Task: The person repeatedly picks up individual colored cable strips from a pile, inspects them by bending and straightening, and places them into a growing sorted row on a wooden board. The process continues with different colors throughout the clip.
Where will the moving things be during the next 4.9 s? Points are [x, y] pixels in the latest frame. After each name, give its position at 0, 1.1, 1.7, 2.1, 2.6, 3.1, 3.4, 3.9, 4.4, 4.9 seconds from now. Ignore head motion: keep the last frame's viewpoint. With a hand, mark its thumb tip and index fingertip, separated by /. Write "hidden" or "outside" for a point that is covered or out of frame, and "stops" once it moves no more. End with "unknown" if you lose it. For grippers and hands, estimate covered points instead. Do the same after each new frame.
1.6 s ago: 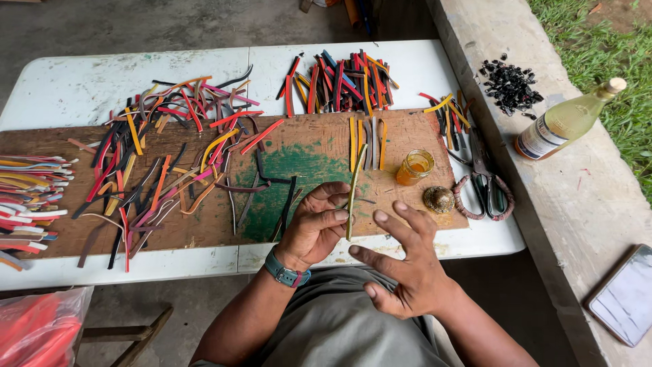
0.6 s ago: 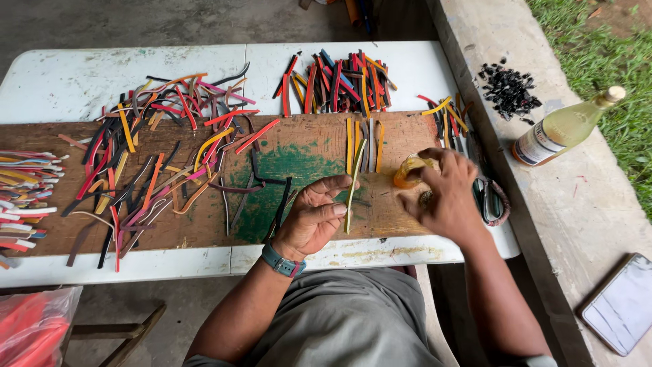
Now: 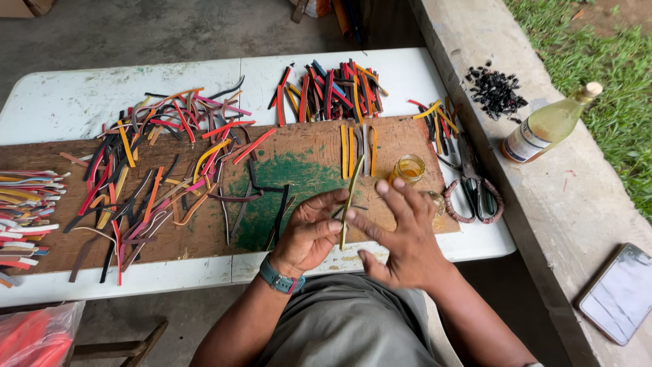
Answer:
yellow strip: [348, 202] [330, 155] stops
red strip: [254, 146] [254, 146] [245, 120] [212, 108] [279, 170] [334, 221] [330, 227] [322, 233] [326, 229] [330, 223]
left hand: [337, 225]/[345, 194] [294, 148]/[295, 145] [248, 129]/[245, 127] [211, 105]/[210, 105] [289, 169]/[291, 154] [335, 222]/[346, 190] [335, 226]/[346, 192] [333, 224]/[342, 190] [331, 223]/[340, 191] [329, 225]/[338, 196]
right hand: [361, 251]/[353, 214] [444, 210]/[459, 180] [402, 194]/[408, 172] [403, 204]/[410, 179] [413, 208]/[414, 180] [383, 248]/[368, 185] [369, 235]/[369, 178] [363, 242]/[357, 198] [357, 254]/[352, 215] [352, 273]/[344, 225]

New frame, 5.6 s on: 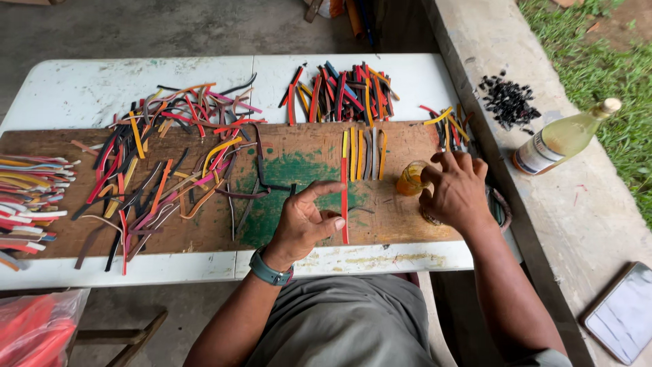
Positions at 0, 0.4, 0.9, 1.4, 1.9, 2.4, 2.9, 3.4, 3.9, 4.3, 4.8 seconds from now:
red strip: [344, 201] [360, 196] [363, 211] [347, 202] [352, 216] [352, 212] [351, 210] [368, 196] [376, 189] [377, 199] [376, 205]
left hand: [341, 221]/[343, 189] [347, 221]/[356, 190] [349, 230]/[361, 201] [341, 223]/[341, 195] [335, 225]/[337, 195] [339, 222]/[347, 191] [337, 219]/[343, 189] [344, 226]/[348, 190] [353, 224]/[354, 183] [353, 232]/[358, 189] [350, 235]/[357, 192]
right hand: [426, 192]/[425, 180] [405, 210]/[417, 164] [383, 222]/[380, 166] [389, 242]/[397, 181] [377, 276]/[373, 217] [364, 280]/[351, 235] [367, 277]/[364, 250] [428, 194]/[428, 179] [398, 279]/[386, 228] [376, 266]/[367, 227] [382, 253]/[373, 212]

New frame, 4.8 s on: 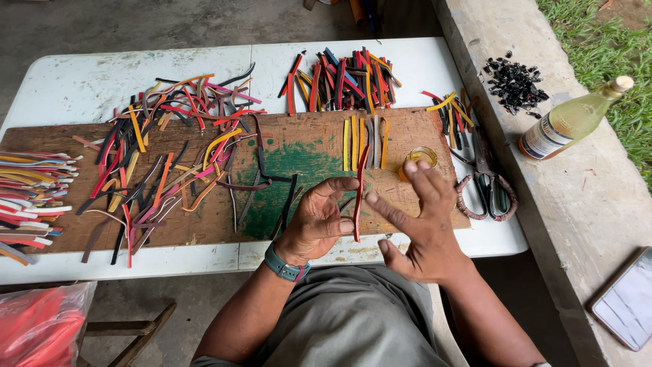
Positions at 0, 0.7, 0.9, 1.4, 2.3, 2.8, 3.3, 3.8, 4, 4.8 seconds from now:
red strip: [360, 194] [350, 182] [338, 143] [347, 147] [338, 142] stops
orange-yellow strip: [216, 142] [216, 142] [216, 142] [216, 142] [216, 142] [179, 124] [312, 158] [356, 182] [358, 194] [369, 221]
left hand: [348, 226]/[355, 183] [338, 209]/[345, 169] [336, 160]/[338, 128] [336, 157]/[338, 131] [219, 147]/[214, 146] [181, 123]/[184, 120] [314, 162]/[311, 153] [349, 188]/[353, 179] [354, 194]/[356, 183] [363, 212]/[374, 176]
right hand: [380, 244]/[371, 203] [408, 213]/[409, 172] [445, 213]/[460, 172] [475, 217]/[492, 180] [431, 183]/[439, 154] [418, 189]/[426, 166] [420, 190]/[428, 166] [401, 219]/[397, 175] [400, 222]/[394, 179] [395, 225]/[393, 176]

